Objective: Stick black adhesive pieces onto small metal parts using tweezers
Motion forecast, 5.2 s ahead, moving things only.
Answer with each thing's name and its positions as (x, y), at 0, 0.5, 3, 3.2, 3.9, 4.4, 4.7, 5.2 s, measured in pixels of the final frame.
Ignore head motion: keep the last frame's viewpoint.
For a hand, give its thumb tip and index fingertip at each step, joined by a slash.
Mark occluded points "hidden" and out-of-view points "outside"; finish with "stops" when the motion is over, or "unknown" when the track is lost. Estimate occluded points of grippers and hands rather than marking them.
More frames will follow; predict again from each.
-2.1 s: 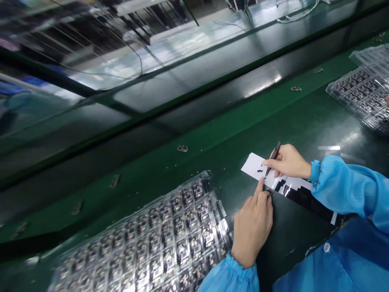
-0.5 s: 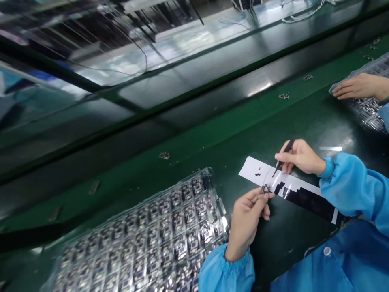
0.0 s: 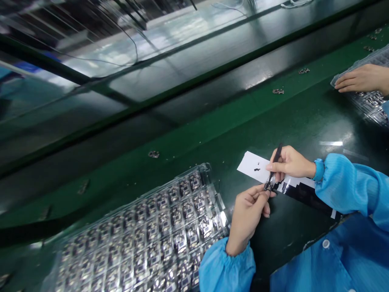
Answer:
black tweezers: (275, 163) (274, 163) (300, 141) (312, 164) (309, 169) (327, 137) (299, 158) (298, 159)
small metal part: hidden hidden (256, 206) (304, 210) (305, 202) (281, 177) (284, 178) (285, 179)
left hand: (270, 190)/(272, 190) (271, 190)/(273, 191) (271, 223)/(269, 212) (298, 218)/(303, 213) (298, 211)/(301, 213) (284, 183)/(281, 179) (288, 183)/(284, 178) (288, 184)/(286, 180)
right hand: (261, 173)/(271, 169) (261, 174)/(270, 169) (286, 151)/(292, 145) (298, 172)/(305, 167) (297, 178)/(304, 174) (316, 136)/(318, 139) (285, 162)/(293, 162) (284, 164)/(293, 163)

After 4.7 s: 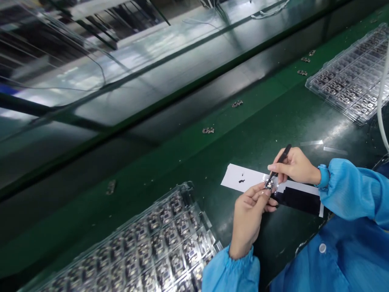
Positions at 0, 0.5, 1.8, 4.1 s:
black tweezers: (279, 164) (278, 164) (281, 166) (284, 148)
left hand: (272, 190)/(270, 184) (273, 191)/(272, 186) (270, 188)/(268, 187) (149, 156)/(148, 162)
right hand: (264, 171)/(274, 169) (264, 173)/(275, 169) (268, 175)/(276, 170) (272, 152)/(278, 156)

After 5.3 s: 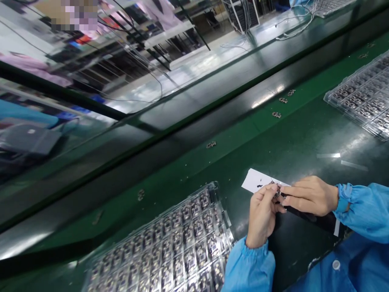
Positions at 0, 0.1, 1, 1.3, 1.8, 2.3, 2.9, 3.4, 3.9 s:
black tweezers: (291, 200) (294, 201) (296, 166) (298, 163) (300, 162) (303, 159) (303, 160) (295, 166) (294, 168)
small metal part: (279, 193) (279, 191) (273, 184) (275, 187) (266, 185) (269, 189) (265, 186) (272, 184) (276, 185)
left hand: (279, 184)/(281, 189) (278, 185)/(281, 188) (281, 187)/(280, 182) (286, 190)/(274, 180) (268, 185)/(264, 178) (268, 184)/(269, 186) (270, 186)/(263, 178) (275, 185)/(272, 181) (279, 188)/(275, 180)
right hand: (293, 207)/(286, 207) (292, 203)/(284, 205) (286, 166)/(292, 166) (286, 166)/(292, 165) (290, 165)/(295, 165) (293, 161)/(298, 161) (292, 161)/(297, 161) (284, 165)/(291, 165) (284, 168)/(290, 169)

